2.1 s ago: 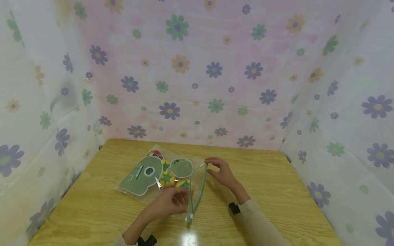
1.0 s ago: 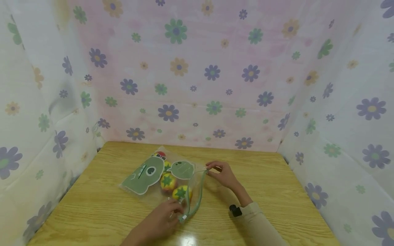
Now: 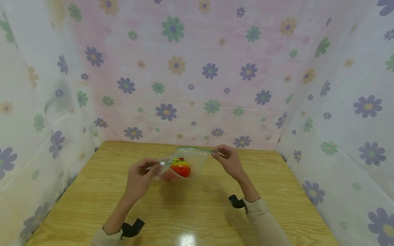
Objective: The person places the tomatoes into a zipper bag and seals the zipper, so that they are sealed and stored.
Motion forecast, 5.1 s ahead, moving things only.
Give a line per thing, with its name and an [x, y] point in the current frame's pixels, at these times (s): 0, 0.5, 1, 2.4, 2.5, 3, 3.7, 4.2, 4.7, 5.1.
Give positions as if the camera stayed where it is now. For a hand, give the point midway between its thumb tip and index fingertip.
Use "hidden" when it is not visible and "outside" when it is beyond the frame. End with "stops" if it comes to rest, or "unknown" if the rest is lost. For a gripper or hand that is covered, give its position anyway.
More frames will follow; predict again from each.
clear zipper bag with tomatoes: [182, 164] [182, 160] [186, 167] [189, 170] [189, 170] [188, 171] [188, 171] stops
left hand: [162, 166] [152, 141] [156, 134] [158, 134] [158, 135] [157, 135] [158, 135] stops
right hand: [216, 154] [226, 142] [230, 137] [231, 138] [231, 138] [229, 139] [206, 131] [172, 133] [161, 137] [161, 138]

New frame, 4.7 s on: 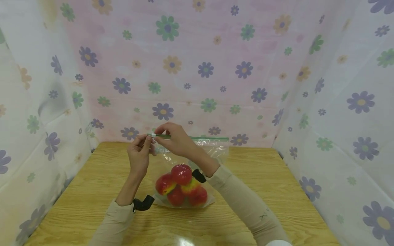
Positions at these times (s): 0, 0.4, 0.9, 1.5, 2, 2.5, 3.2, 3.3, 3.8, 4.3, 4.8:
right hand: [158, 137] [158, 138] [159, 138] [165, 138] [170, 140] [174, 141] [181, 142] [182, 142] [189, 144] [196, 144] [205, 143]

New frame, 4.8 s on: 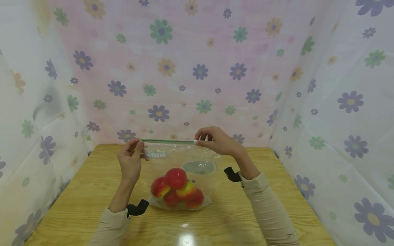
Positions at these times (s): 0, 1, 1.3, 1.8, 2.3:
right hand: [199, 144] [220, 143] stops

